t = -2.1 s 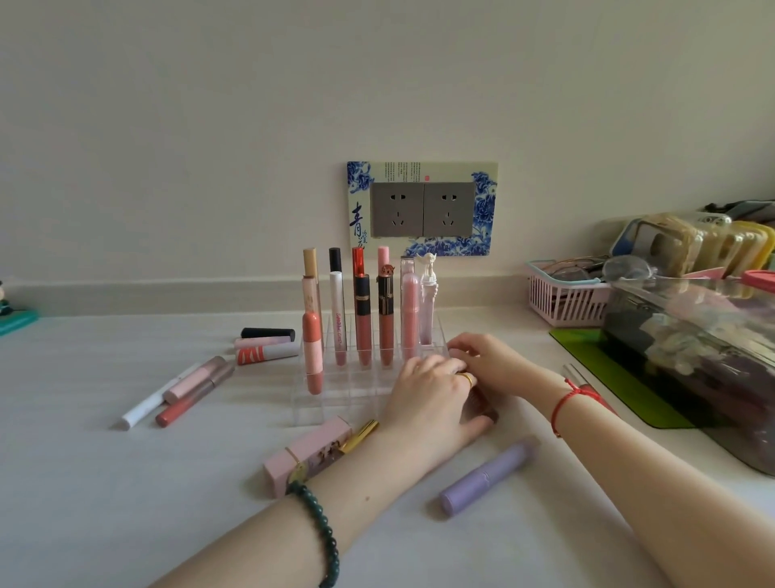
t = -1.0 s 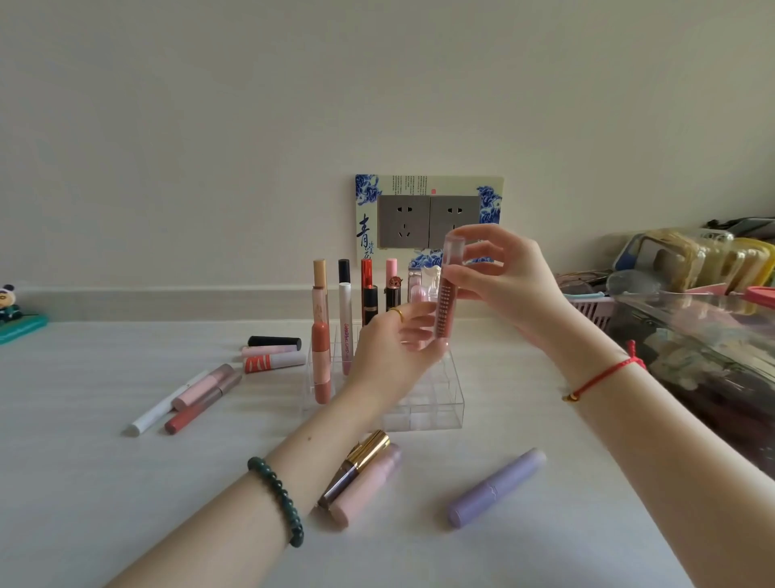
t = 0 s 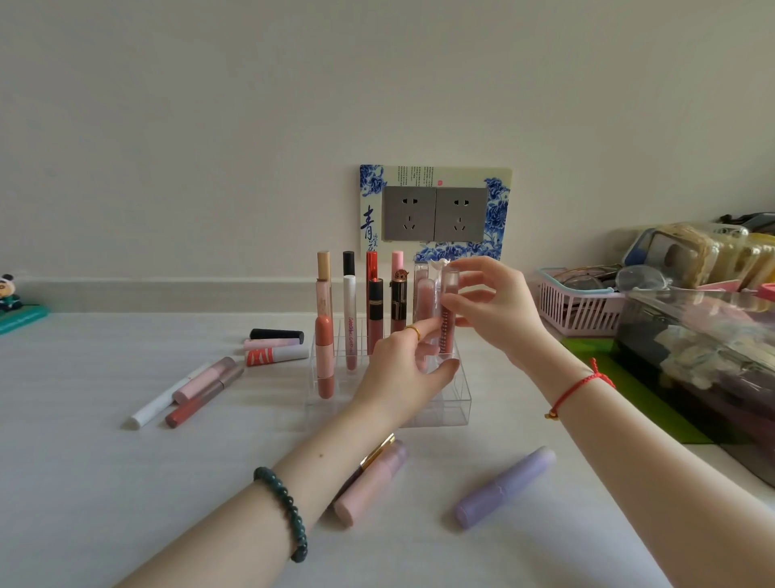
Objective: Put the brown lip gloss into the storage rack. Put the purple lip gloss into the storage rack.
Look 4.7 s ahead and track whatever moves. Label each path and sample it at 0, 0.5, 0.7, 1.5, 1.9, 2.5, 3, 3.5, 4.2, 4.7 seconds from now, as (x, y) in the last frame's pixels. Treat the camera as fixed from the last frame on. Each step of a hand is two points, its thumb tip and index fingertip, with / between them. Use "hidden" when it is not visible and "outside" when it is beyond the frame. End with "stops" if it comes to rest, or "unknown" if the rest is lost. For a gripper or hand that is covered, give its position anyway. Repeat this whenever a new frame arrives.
purple lip gloss: (504, 487) (504, 487) (504, 487) (504, 487) (504, 487) (496, 489) (480, 430) (365, 314) (350, 330) (350, 351)
left hand: (459, 354)/(450, 309) (458, 354)/(451, 312) (458, 352)/(449, 311) (454, 334)/(442, 292) (511, 503)/(507, 414) (490, 510)/(506, 473) (473, 431)/(468, 396) (356, 330)/(360, 305) (330, 354)/(345, 329) (330, 360)/(344, 338)
right hand: (441, 294)/(445, 267) (439, 307)/(446, 279) (439, 309)/(448, 281) (492, 266)/(505, 231) (533, 399)/(525, 366) (502, 498)/(478, 468) (479, 444)/(463, 421) (363, 324)/(360, 303) (345, 334)/(348, 317) (346, 348)/(350, 333)

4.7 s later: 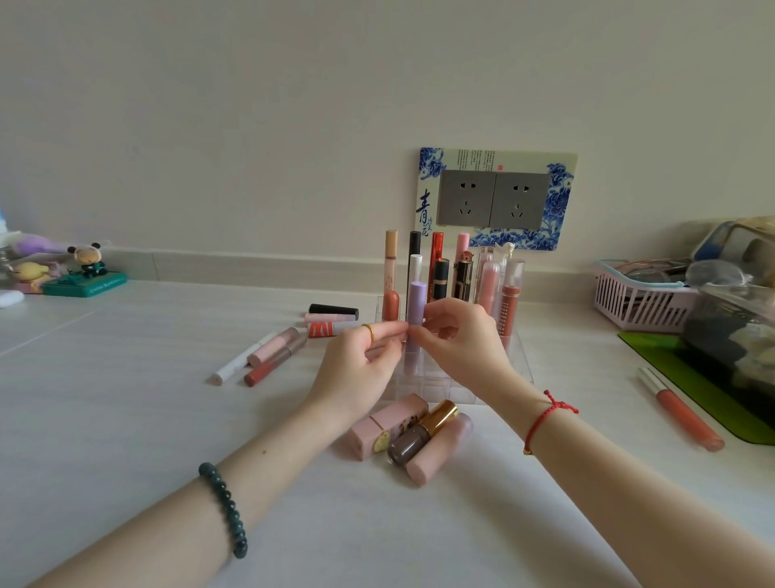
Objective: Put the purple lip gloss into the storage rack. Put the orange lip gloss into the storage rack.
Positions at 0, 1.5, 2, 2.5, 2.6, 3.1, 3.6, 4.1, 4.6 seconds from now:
orange lip gloss with silver cap: (681, 410) (681, 410) (681, 410) (672, 410) (662, 400) (594, 335) (450, 294) (439, 317) (439, 331)
left hand: (397, 334)/(409, 315) (501, 342)/(518, 318) (655, 389)/(630, 365) (638, 393)/(658, 391) (636, 390)/(649, 383) (575, 330)/(606, 300) (435, 299)/(450, 266) (432, 334)/(435, 298) (431, 346)/(435, 309)
right hand: (409, 324)/(413, 311) (561, 321)/(564, 299) (664, 378)/(662, 365) (654, 389)/(649, 371) (646, 386)/(645, 365) (578, 328)/(581, 301) (444, 292)/(445, 267) (436, 315)/(434, 290) (433, 322)/(433, 302)

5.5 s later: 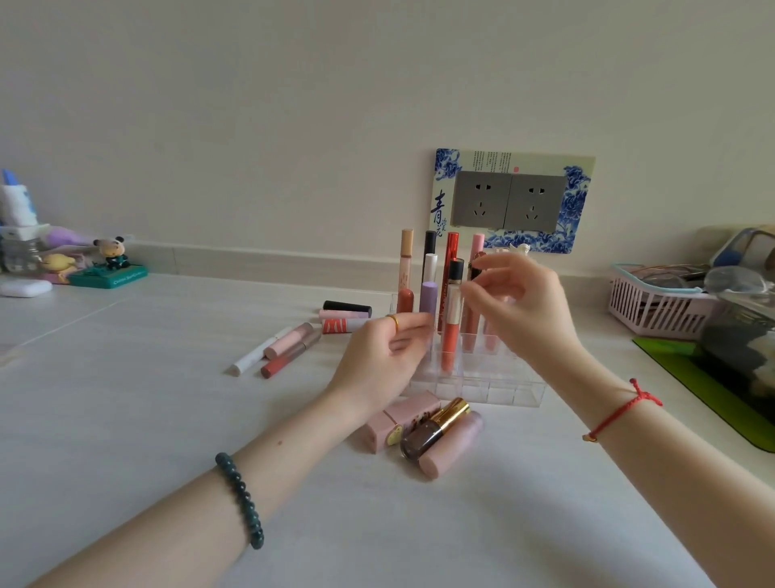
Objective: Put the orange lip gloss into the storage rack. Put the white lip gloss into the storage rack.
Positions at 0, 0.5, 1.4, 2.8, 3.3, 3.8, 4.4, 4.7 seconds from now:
white lip gloss: (259, 352) (258, 352) (256, 354) (465, 275) (486, 310) (477, 328) stops
left hand: (430, 332)/(435, 308) (273, 321)/(284, 298) (247, 370)/(253, 339) (467, 298)/(465, 279) (484, 333)/(485, 290) (477, 346)/(477, 307) (476, 346)/(473, 307) (468, 343)/(467, 306)
right hand: (461, 283)/(470, 261) (344, 295)/(333, 277) (274, 326)/(300, 339) (462, 263)/(467, 220) (482, 302)/(491, 267) (472, 318)/(480, 284) (469, 322)/(478, 287) (476, 307)/(488, 274)

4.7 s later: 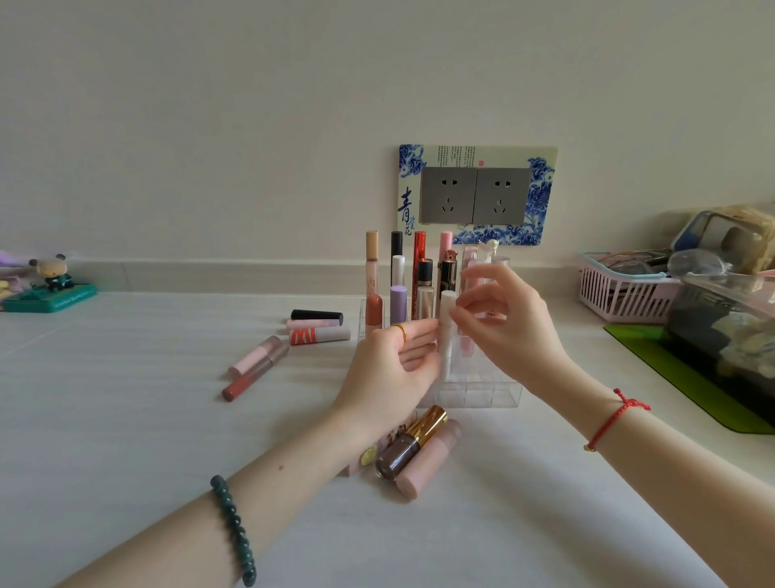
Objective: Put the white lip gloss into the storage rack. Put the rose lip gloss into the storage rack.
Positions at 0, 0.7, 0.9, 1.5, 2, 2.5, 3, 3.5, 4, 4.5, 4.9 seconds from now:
white lip gloss: (446, 336) (445, 322) stops
slim rose lip gloss: (256, 371) (256, 371) (256, 371) (260, 367) (259, 372) (270, 334) (397, 283) (482, 300) (478, 326) (475, 337) (475, 337)
left hand: (442, 348)/(438, 308) (211, 322)/(216, 301) (204, 349)/(212, 322) (242, 395)/(232, 342) (243, 399)/(230, 344) (277, 389)/(273, 346) (404, 317)/(403, 301) (484, 318)/(485, 283) (492, 357)/(485, 307) (492, 368)/(479, 315) (484, 366)/(476, 318)
right hand: (448, 309)/(458, 274) (320, 290)/(312, 252) (274, 304)/(265, 274) (279, 335)/(278, 323) (275, 335)/(272, 322) (291, 288)/(290, 252) (396, 262)/(391, 221) (481, 279)/(480, 250) (477, 309)/(474, 281) (473, 320)/(472, 292) (474, 320)/(471, 290)

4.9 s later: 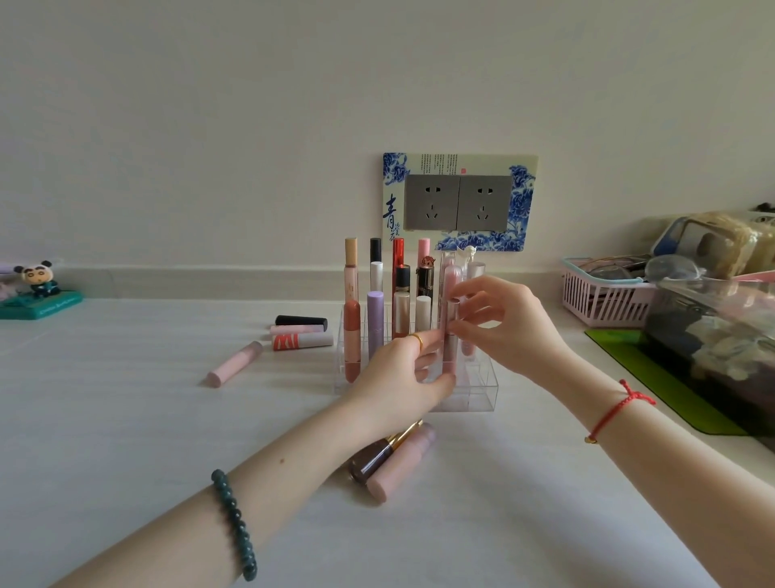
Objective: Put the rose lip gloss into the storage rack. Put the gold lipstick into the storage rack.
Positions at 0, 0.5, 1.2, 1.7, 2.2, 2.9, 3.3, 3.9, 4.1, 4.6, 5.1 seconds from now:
slim rose lip gloss: (451, 342) (452, 324) stops
lipstick with gold cap: (384, 451) (384, 451) (384, 451) (385, 447) (380, 394) (457, 345) (478, 321) (486, 328) (482, 335) (477, 347) (477, 346)
left hand: (459, 371)/(453, 323) (371, 338)/(382, 300) (350, 465)/(354, 393) (370, 472)/(368, 391) (369, 425)/(377, 369) (459, 382)/(468, 342) (485, 350)/(480, 313) (489, 370)/(494, 317) (487, 376)/(483, 320) (482, 375)/(472, 322) (481, 374)/(471, 324)
right hand: (450, 324)/(447, 296) (445, 283)/(440, 252) (368, 429)/(348, 409) (383, 421)/(373, 404) (393, 363)/(381, 339) (454, 321)/(457, 282) (478, 308)/(479, 274) (486, 323)/(482, 291) (481, 330)/(478, 300) (472, 343)/(474, 315) (469, 348)/(471, 315)

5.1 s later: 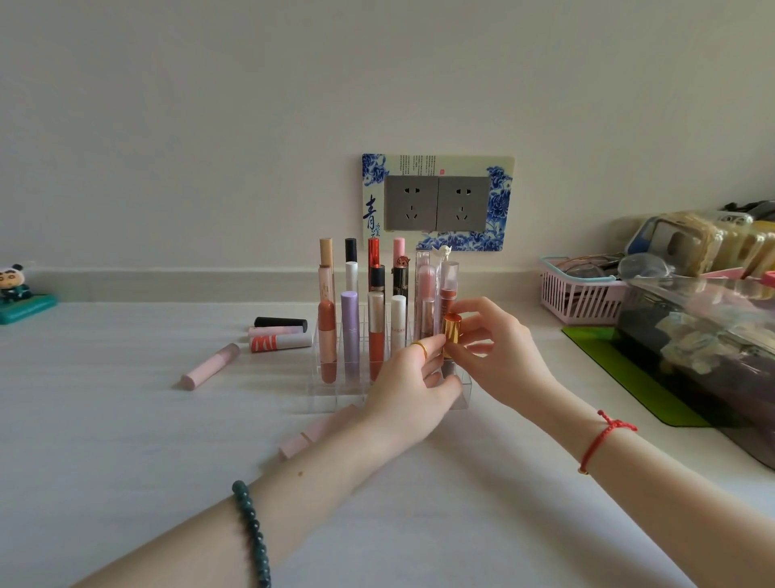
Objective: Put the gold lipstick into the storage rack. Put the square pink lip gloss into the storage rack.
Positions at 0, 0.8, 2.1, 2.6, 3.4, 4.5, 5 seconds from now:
lipstick with gold cap: (451, 344) hidden (402, 341) stops
square pink lip gloss: (316, 434) (316, 434) (328, 354) (335, 340) (326, 360) (321, 367) (313, 370)
left hand: (454, 372)/(445, 322) (283, 398)/(297, 354) (313, 383)/(323, 357) (336, 360)/(339, 338) (330, 364)/(330, 336) (324, 366)/(319, 339) (358, 452)/(357, 380)
right hand: (444, 346)/(445, 314) (367, 349)/(354, 312) (323, 355)/(327, 315) (331, 337)/(337, 298) (321, 357)/(324, 319) (323, 352)/(325, 327) (368, 378)/(361, 357)

